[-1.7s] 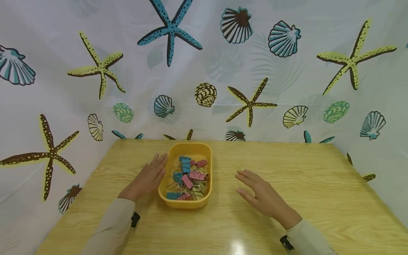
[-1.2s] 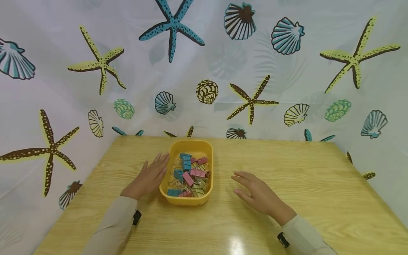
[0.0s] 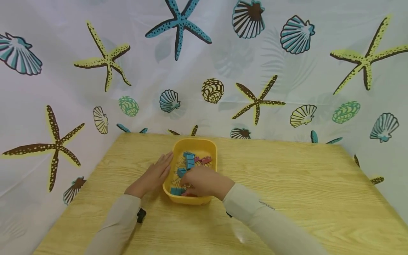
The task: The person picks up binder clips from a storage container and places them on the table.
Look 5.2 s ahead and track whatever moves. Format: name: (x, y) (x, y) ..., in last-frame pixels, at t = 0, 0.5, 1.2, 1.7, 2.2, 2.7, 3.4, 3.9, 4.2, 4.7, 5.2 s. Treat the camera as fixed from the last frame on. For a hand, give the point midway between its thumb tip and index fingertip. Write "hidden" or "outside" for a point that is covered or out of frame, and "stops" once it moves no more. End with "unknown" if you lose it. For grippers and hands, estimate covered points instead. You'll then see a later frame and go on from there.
pink binder clip: (188, 193) (187, 192) (186, 189) (187, 181) (226, 163) (232, 169) (232, 173) stops
right hand: (185, 188) (188, 192) (185, 187) (190, 170) (224, 154) (229, 160) (229, 161) (230, 159) (227, 153) (199, 150) (183, 160)

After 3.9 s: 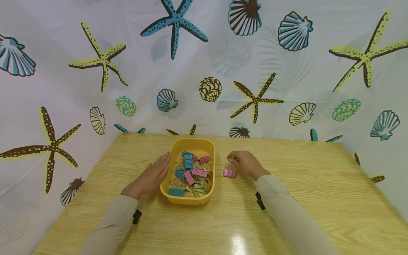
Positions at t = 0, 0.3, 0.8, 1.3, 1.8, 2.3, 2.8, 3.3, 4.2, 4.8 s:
right hand: (228, 158) (225, 152) (196, 150) (181, 160) (183, 165) (186, 161) (188, 161) (185, 156) (191, 152) (197, 151)

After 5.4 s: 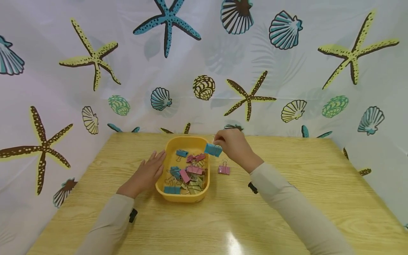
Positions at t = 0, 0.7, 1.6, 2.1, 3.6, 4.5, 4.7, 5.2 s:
blue binder clip: (214, 150) (239, 166) (238, 171) stops
right hand: (215, 142) (237, 153) (235, 158) (234, 157) (220, 153) (176, 168) (172, 171) (173, 173)

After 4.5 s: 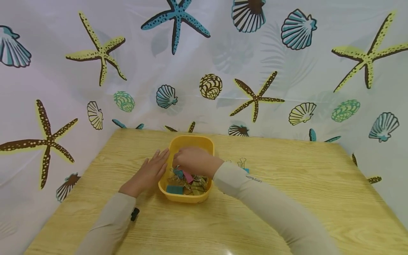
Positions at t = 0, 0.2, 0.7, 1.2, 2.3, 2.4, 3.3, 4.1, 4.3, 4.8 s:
blue binder clip: (178, 173) (178, 173) hidden hidden (179, 171) (179, 170) (182, 164) (195, 157) (198, 155) (208, 151)
right hand: (180, 168) (176, 171) (177, 172) (179, 168) (184, 161) (185, 160) (188, 156) (201, 151) (204, 151) (214, 145)

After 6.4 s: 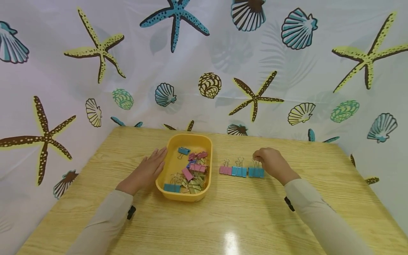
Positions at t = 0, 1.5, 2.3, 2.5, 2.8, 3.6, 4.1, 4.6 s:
right hand: (253, 157) (251, 157) (250, 157) (250, 157) (249, 154) (195, 150) (175, 162) (170, 174)

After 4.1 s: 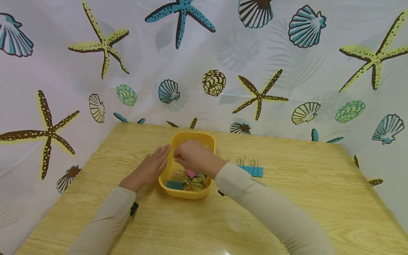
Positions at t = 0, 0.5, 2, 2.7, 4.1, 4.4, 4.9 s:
blue binder clip: (175, 185) (175, 185) (174, 185) (175, 180) (206, 174) (219, 174) (240, 179)
right hand: (178, 160) (173, 172) (177, 174) (176, 172) (206, 166) (220, 166) (241, 170)

